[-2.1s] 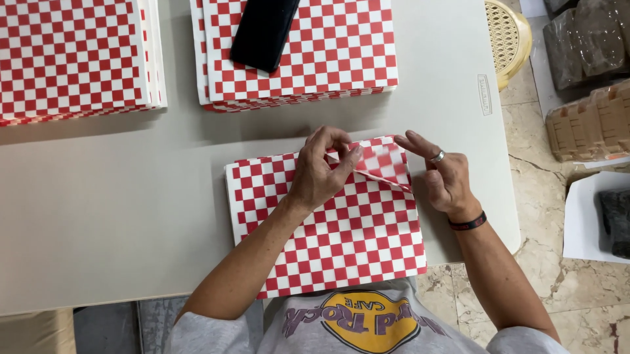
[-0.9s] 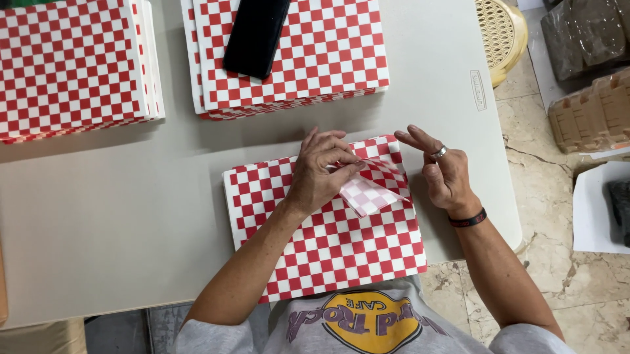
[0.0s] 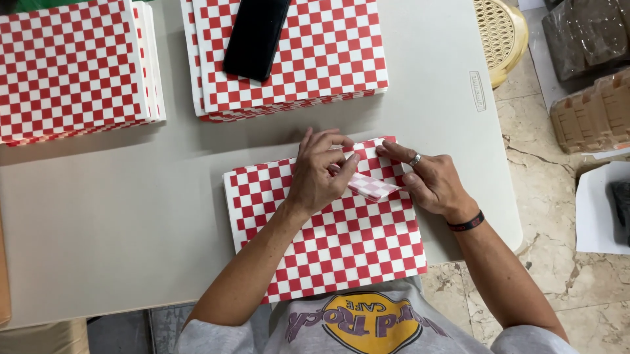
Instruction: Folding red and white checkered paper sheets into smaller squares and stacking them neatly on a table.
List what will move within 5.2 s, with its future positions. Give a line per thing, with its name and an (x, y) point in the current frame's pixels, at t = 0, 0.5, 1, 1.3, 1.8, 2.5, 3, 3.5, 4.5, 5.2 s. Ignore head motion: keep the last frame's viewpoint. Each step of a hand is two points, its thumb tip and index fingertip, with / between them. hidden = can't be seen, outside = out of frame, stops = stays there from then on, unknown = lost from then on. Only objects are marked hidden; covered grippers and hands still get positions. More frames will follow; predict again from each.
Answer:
left hand: (358, 158)/(347, 174) (355, 159)/(349, 157) (358, 154)/(346, 178) (359, 159)/(350, 157) (359, 158)/(347, 174) (359, 157)/(346, 172) (360, 158)/(344, 176) (356, 154)/(348, 166) (360, 156)/(346, 174) (363, 164)/(352, 150)
right hand: (406, 176)/(385, 142) (432, 170)/(407, 132) (413, 172)/(391, 140) (423, 174)/(401, 133) (409, 178)/(386, 143) (412, 179)/(389, 144) (416, 169)/(396, 135) (424, 169)/(402, 134) (412, 171)/(392, 137) (419, 162)/(410, 123)

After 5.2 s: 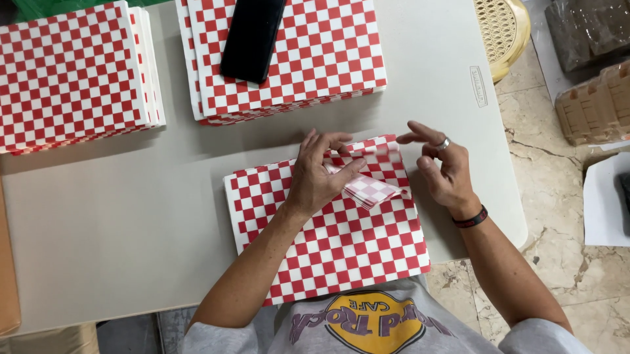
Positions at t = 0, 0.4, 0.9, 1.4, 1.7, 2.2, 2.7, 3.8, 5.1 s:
left hand: (363, 164)/(352, 150) (360, 169)/(354, 166) (357, 165)/(362, 159) (361, 175)/(360, 170) (356, 181)/(359, 181) (360, 174)/(363, 159) (360, 174)/(358, 162) (349, 152)/(345, 169) (359, 163)/(341, 178)
right hand: (419, 161)/(410, 122) (402, 165)/(388, 151) (405, 163)/(387, 158) (399, 158)/(387, 157) (391, 157)/(388, 158) (380, 170)/(381, 174) (378, 165)/(383, 170) (405, 198)/(376, 174) (408, 176)/(388, 140)

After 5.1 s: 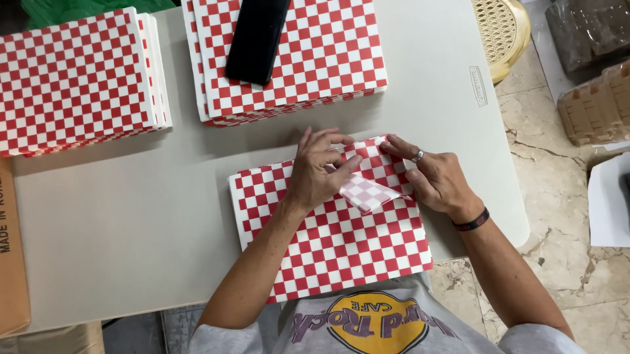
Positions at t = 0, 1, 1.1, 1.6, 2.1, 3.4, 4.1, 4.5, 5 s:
left hand: (360, 160)/(343, 175) (359, 162)/(345, 167) (358, 161)/(348, 159) (358, 158)/(341, 175) (350, 152)/(343, 162) (354, 155)/(341, 170) stops
right hand: (408, 173)/(389, 138) (421, 175)/(396, 134) (428, 170)/(405, 127) (404, 178)/(383, 142) (430, 166)/(407, 124) (421, 175)/(399, 133) (407, 176)/(387, 137) (418, 162)/(397, 128) (413, 175)/(392, 134)

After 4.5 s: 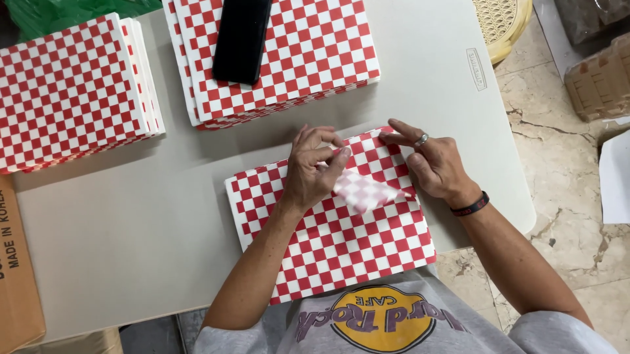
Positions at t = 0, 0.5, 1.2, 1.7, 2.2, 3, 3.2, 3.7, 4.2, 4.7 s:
red and white checkered paper sheets: (333, 218) (334, 219) (335, 216) (330, 220) (330, 222) (336, 220) (336, 219) (335, 217) (328, 219) (319, 226)
left hand: (349, 152)/(337, 174) (351, 152)/(338, 170) (352, 151)/(339, 170) (359, 167)/(346, 159) (359, 165)/(349, 162) (356, 164)/(358, 157) (356, 165)/(353, 162) (356, 165)/(364, 160) (352, 166)/(354, 162) (335, 147)/(344, 128)
right hand: (415, 154)/(392, 120) (411, 168)/(387, 127) (404, 163)/(382, 128) (393, 163)/(387, 143) (390, 161)/(381, 161) (381, 153)/(379, 160) (379, 156)/(381, 162) (380, 156)/(383, 162) (377, 154)/(386, 164) (387, 180)/(366, 161)

